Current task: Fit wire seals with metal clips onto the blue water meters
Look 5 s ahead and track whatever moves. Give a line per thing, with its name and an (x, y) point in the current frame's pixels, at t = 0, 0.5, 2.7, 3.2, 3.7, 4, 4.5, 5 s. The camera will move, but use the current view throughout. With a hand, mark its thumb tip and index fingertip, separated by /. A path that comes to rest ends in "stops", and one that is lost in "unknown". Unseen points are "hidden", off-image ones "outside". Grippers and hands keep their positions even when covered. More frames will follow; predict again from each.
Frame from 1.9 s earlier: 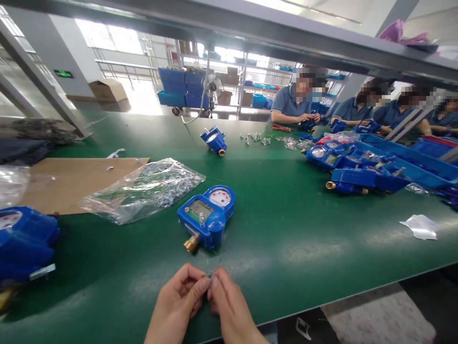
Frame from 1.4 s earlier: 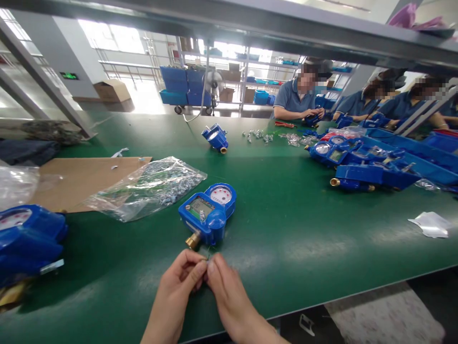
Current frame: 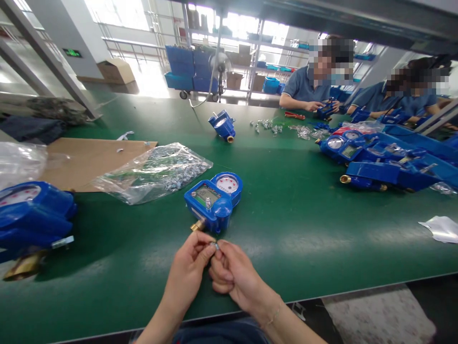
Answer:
blue water meter: (371, 175) (371, 175) (371, 175) (376, 175) (337, 185) (268, 183) (223, 184) (224, 182)
wire seal with metal clip: (216, 246) (216, 241) hidden hidden (110, 229) stops
right hand: (220, 240)/(218, 260) (217, 242)/(217, 259) (215, 197)/(217, 178) (388, 170)/(376, 163) (333, 190)/(334, 182) (264, 193)/(259, 189) (217, 196)/(210, 192) (217, 204)/(207, 195)

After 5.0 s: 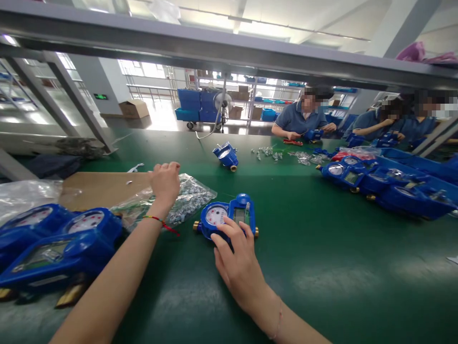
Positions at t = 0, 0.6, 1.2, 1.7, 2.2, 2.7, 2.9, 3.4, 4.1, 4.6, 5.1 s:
wire seal with metal clip: (176, 169) (155, 258) (221, 262) (227, 235) (230, 233) (225, 260) (212, 273) (220, 281) (226, 283) (238, 281) (244, 271)
left hand: (179, 169)/(179, 169) (155, 255)/(154, 246) (219, 262)/(221, 265) (225, 234)/(227, 236) (228, 238)/(229, 239) (225, 263)/(224, 267) (223, 273)/(220, 268) (220, 271)/(223, 272) (227, 276)/(227, 277) (240, 276)/(232, 284) (250, 271)/(241, 276)
right hand: (221, 246)/(211, 236) (229, 283)/(222, 293) (246, 272)/(238, 274) (257, 264)/(254, 258) (252, 265)/(253, 256) (261, 264)/(259, 265) (251, 285)/(249, 283) (239, 272)/(240, 273) (235, 276)/(236, 277) (239, 282)/(239, 291) (247, 270)/(248, 286)

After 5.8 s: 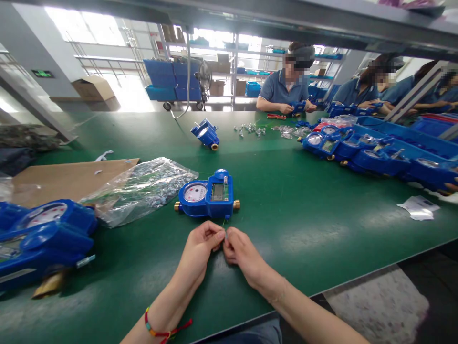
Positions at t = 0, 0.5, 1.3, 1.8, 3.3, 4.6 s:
blue water meter: (208, 196) (208, 196) (208, 196) (208, 196) (207, 198) (212, 210)
wire seal with metal clip: (225, 231) (226, 230) (227, 226) (227, 224) (184, 227) (184, 227)
wire seal with metal clip: hidden hidden hidden hidden (128, 173) (173, 259)
left hand: (228, 231)/(222, 236) (228, 229)/(223, 230) (229, 225)/(225, 227) (228, 220)/(226, 225) (129, 172)/(134, 171) (170, 270)/(174, 258)
right hand: (226, 231)/(229, 246) (227, 230)/(229, 245) (230, 227)/(231, 239) (231, 224)/(231, 236) (222, 172)/(216, 166) (187, 270)/(168, 272)

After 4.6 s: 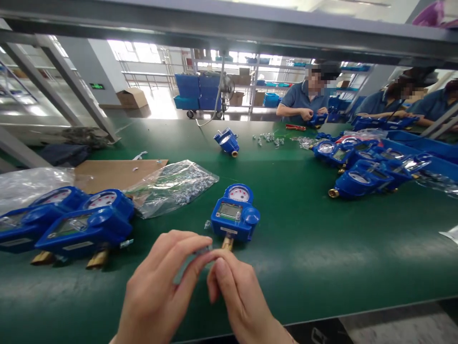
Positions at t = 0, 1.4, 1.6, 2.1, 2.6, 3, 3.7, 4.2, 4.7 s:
wire seal with metal clip: (209, 249) (230, 231) (232, 230) (243, 246) (219, 257) (232, 276) (232, 277) (241, 275) (244, 272)
left hand: (207, 259)/(211, 249) (226, 234)/(228, 228) (226, 232)/(230, 226) (240, 248)/(243, 250) (223, 257)/(226, 256) (234, 276)/(232, 274) (233, 277)/(234, 275) (245, 276)/(241, 279) (246, 267)/(241, 275)
right hand: (220, 262)/(203, 262) (275, 241)/(266, 246) (274, 242)/(265, 247) (254, 246)/(253, 244) (259, 284)/(255, 284) (247, 264)/(249, 267) (245, 265)/(247, 267) (249, 259)/(248, 270) (248, 274)/(246, 289)

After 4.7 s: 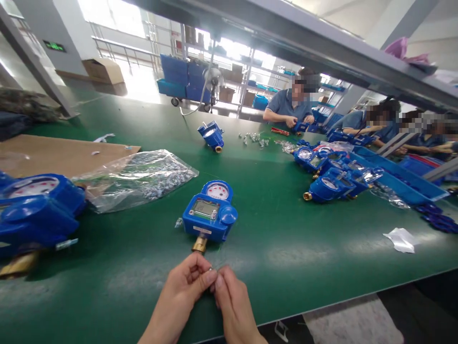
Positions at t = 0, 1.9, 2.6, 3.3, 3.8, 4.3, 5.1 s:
blue water meter: (30, 213) (30, 213) (30, 213) (30, 213) (30, 213) (30, 213) (58, 281)
blue water meter: (210, 211) (210, 211) (210, 211) (210, 211) (210, 211) (210, 211) (227, 210)
wire seal with metal clip: (214, 273) (223, 247) (224, 247) (203, 262) (201, 260) (200, 260) (192, 235)
left hand: (217, 268)/(210, 277) (223, 243)/(223, 255) (225, 246)/(224, 250) (205, 258)/(202, 260) (199, 258)/(200, 259) unknown

